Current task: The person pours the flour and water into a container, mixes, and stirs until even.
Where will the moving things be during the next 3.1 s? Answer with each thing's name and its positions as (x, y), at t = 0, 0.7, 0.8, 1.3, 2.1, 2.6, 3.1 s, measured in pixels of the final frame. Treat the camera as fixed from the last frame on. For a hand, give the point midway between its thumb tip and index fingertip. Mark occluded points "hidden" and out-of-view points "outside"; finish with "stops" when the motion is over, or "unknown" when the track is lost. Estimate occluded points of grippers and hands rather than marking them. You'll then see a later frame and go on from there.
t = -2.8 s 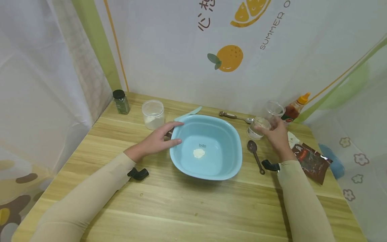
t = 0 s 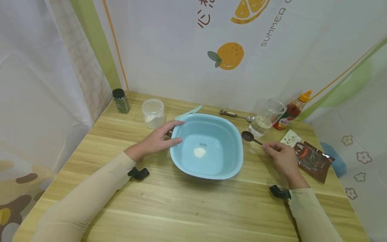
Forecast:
dark brown spoon: (255, 141) (236, 134) (229, 137) (218, 159) (218, 144) (217, 147) (217, 149)
right hand: (264, 146) (245, 136) (238, 139) (223, 155) (223, 143) stops

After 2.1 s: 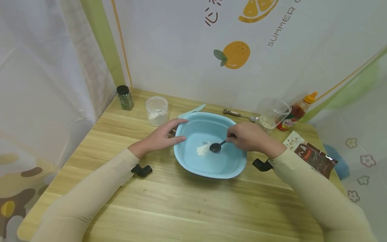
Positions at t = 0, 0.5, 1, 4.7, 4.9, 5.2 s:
dark brown spoon: (222, 143) (221, 146) (221, 149) (211, 138) (219, 144) (210, 135)
right hand: (227, 143) (225, 144) (225, 145) (218, 136) (220, 140) (217, 134)

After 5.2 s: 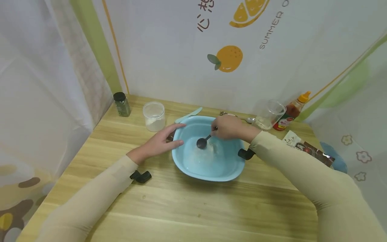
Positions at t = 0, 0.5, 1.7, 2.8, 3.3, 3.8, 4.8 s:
dark brown spoon: (207, 138) (207, 136) (216, 152) (217, 146) hidden hidden (224, 142)
right hand: (213, 137) (213, 135) (221, 145) (219, 142) unknown

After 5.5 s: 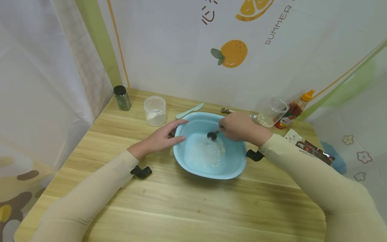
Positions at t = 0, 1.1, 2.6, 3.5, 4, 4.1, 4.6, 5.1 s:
dark brown spoon: (216, 132) (221, 133) (223, 132) (208, 131) (216, 133) (210, 131) (213, 133) (201, 142)
right hand: (224, 131) (228, 132) (227, 130) (214, 130) (220, 132) (217, 132) (219, 129) (205, 138)

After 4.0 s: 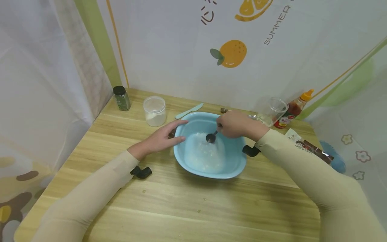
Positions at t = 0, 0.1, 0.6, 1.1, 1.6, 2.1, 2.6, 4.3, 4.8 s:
dark brown spoon: (215, 133) (210, 131) (213, 133) (201, 142) (201, 130) (210, 139) (219, 147) (216, 149) (221, 134)
right hand: (220, 132) (216, 132) (219, 129) (205, 137) (207, 129) unknown

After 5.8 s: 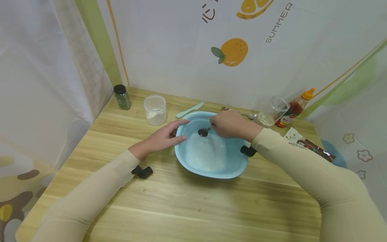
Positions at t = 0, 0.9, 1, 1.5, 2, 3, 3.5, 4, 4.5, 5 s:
dark brown spoon: (209, 129) (198, 133) (201, 130) (223, 133) (207, 151) (220, 143) (226, 144) (217, 146) (214, 128) (222, 133)
right hand: (213, 128) (204, 132) (206, 130) (227, 129) (212, 146) (221, 138) (228, 138) (220, 141) (219, 125) (228, 129)

